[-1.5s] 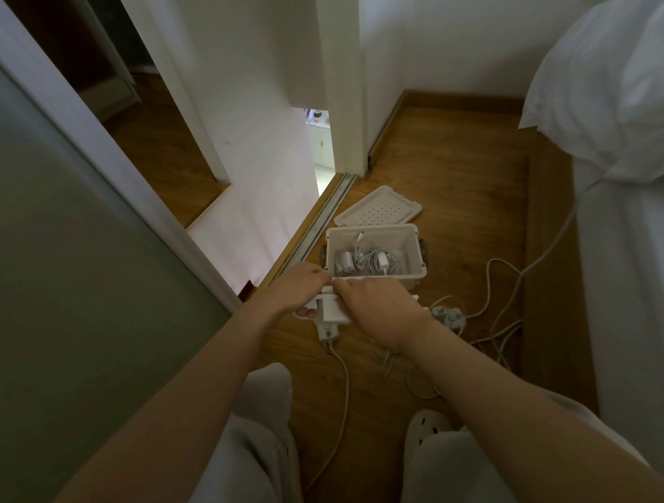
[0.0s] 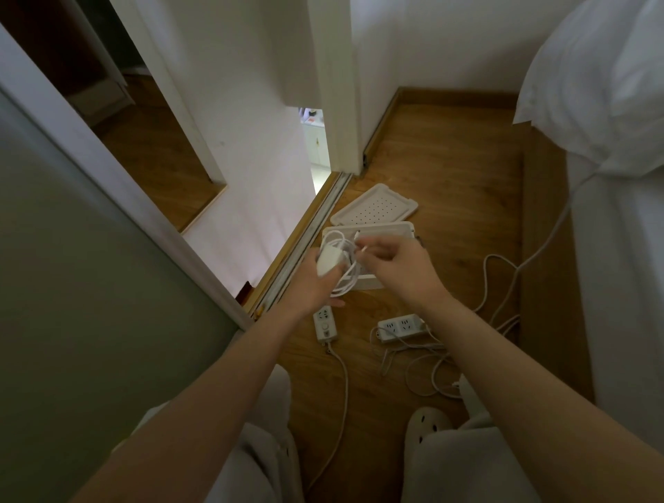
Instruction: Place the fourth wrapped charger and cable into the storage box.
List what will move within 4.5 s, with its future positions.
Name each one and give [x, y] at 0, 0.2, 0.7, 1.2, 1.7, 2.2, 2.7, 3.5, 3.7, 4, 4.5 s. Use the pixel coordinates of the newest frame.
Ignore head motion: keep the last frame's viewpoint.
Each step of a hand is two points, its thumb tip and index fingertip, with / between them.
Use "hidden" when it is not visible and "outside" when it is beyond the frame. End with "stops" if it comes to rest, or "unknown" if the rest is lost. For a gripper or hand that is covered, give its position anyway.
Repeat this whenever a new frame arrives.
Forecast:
white square charger with cable: [334, 260] [337, 259] [338, 251] [341, 244] [356, 264] [353, 271] [350, 271] [341, 246] [346, 248] [351, 252] [371, 265]
left hand: [348, 262]/[333, 244] [353, 255]/[337, 243] [343, 247]/[331, 240] [347, 240]/[335, 227] [346, 245]/[360, 250] [348, 244]/[359, 252] [364, 259]/[365, 270] [328, 225]/[340, 225] [338, 229]/[345, 224] [347, 235]/[353, 225] [372, 249]/[377, 242]
right hand: [357, 251]/[353, 238] [366, 248]/[371, 234] [385, 270]/[371, 263] [393, 266]/[378, 265] [381, 260]/[374, 260] [356, 258]/[356, 250] [367, 236]/[357, 242] [391, 250]/[382, 257] [384, 257]/[377, 276] [388, 264]/[373, 279] [378, 256]/[380, 241]

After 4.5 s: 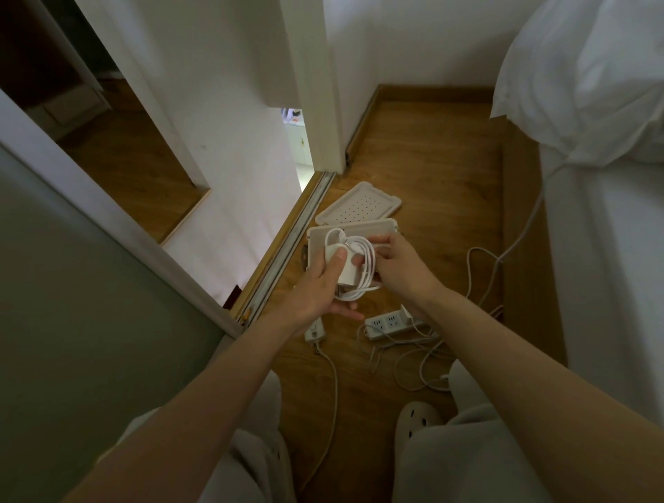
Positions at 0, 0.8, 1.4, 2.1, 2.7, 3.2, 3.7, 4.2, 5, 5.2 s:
white square charger with cable: [348, 264] [347, 270] [323, 259] [339, 258] [341, 259] [339, 258] [334, 298] [347, 271] [337, 260] [344, 250]
left hand: [347, 249]/[353, 241] [358, 263]/[352, 251] [331, 250]/[326, 246] [339, 250]/[334, 225] [353, 251]/[351, 244] [350, 254]/[344, 243] [343, 290]/[345, 278] [359, 277]/[357, 246] [338, 249]/[333, 238] [340, 244]/[334, 238]
right hand: [354, 256]/[355, 240] [363, 240]/[361, 232] [354, 233]/[352, 226] [368, 261]/[359, 258] [356, 247]/[355, 235] [353, 258]/[353, 249] [342, 278]/[326, 268] [386, 234]/[379, 234] [345, 252]/[344, 246] [342, 253]/[348, 245]

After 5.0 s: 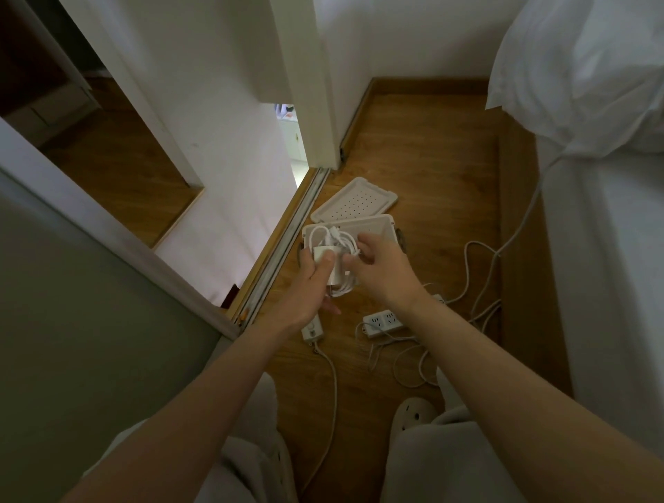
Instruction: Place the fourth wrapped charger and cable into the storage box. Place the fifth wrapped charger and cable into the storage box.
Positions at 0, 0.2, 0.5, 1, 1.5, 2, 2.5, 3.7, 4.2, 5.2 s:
white square charger with cable: [332, 259] [339, 250] [352, 248] [393, 256] [359, 248] [344, 273] [337, 273] stops
white oblong charger with cable: [408, 305] [408, 305] [408, 305] [408, 305] [408, 305] hidden hidden hidden hidden [393, 276]
left hand: [332, 248]/[327, 237] [334, 244]/[328, 237] [345, 240]/[347, 241] [356, 274]/[360, 256] [324, 276]/[331, 268] [324, 279]/[329, 273] [324, 282]/[328, 275] [397, 327]/[391, 307] [384, 316]/[382, 303] [383, 312]/[384, 298]
right hand: [339, 251]/[338, 245] [336, 253]/[342, 244] [338, 264]/[341, 251] [382, 263]/[395, 256] [357, 257]/[362, 238] [354, 267]/[348, 265] [345, 267]/[342, 265] [399, 309]/[399, 310] [387, 296]/[387, 301] [379, 275]/[402, 272]

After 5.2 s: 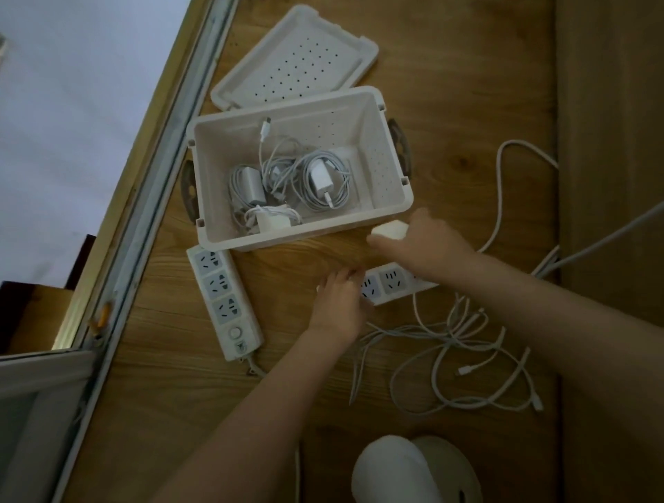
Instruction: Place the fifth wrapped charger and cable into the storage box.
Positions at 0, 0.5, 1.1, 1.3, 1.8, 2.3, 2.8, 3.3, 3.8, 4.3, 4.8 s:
white oblong charger with cable: [390, 231] [319, 210] hidden hidden hidden hidden hidden hidden hidden hidden hidden
left hand: [369, 293]/[367, 265] [318, 193]/[340, 208] unknown
right hand: [366, 237]/[405, 220] [301, 243]/[314, 208] [139, 216]/[236, 306] unknown

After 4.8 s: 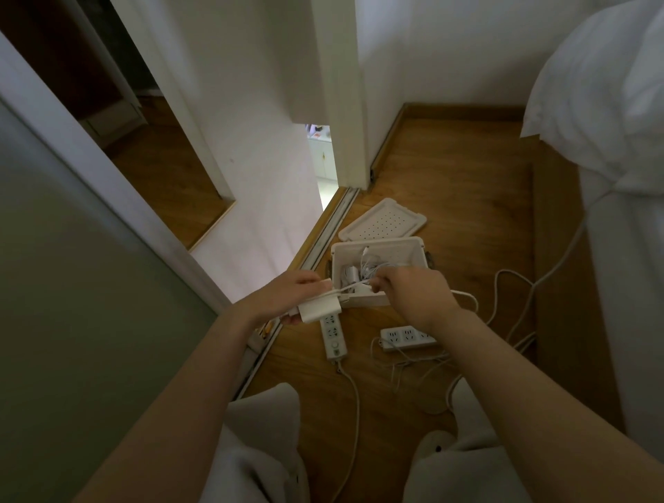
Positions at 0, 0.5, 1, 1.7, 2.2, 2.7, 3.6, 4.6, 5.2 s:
white oblong charger with cable: [320, 305] [323, 278] [320, 256] [330, 302] [330, 317] [331, 291] [329, 299] [349, 264] [328, 264]
left hand: [332, 281]/[333, 291] [326, 267]/[318, 268] [310, 240]/[328, 248] [340, 275]/[343, 283] [331, 289]/[328, 291] [329, 248]/[326, 254] [316, 244]/[309, 252] [351, 244]/[353, 249] [320, 241]/[315, 239]
right hand: [375, 271]/[373, 284] [336, 288]/[339, 299] [325, 328]/[318, 329] [370, 268]/[367, 278] [333, 300]/[333, 291] [337, 277]/[338, 274] [320, 320]/[342, 274] [352, 256]/[368, 259] [382, 246]/[382, 251]

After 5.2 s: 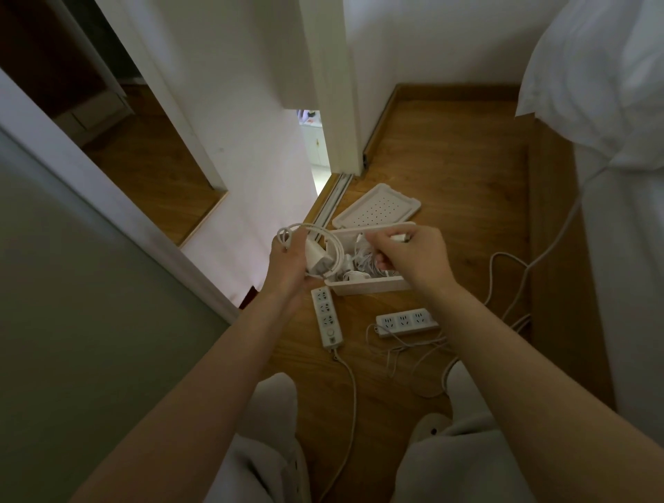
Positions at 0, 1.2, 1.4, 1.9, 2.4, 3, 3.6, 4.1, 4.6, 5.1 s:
white oblong charger with cable: [315, 252] [341, 272] [341, 280] [335, 276] [348, 249] [347, 259] [342, 267] [344, 271] [352, 250] [345, 248]
left hand: [306, 229]/[302, 227] [334, 242]/[348, 251] [341, 248]/[350, 258] [338, 252]/[329, 255] [339, 224]/[344, 216] [341, 230]/[347, 227] [333, 235]/[353, 242] [341, 236]/[343, 242] [348, 224]/[348, 222] [355, 234]/[349, 219]
right hand: [370, 232]/[370, 238] [361, 250]/[349, 244] [342, 262]/[341, 260] [341, 252]/[332, 256] [395, 240]/[379, 232] [368, 259]/[357, 261] [348, 260]/[336, 239] [354, 265]/[336, 240] [391, 224]/[381, 208] [366, 244]/[351, 260]

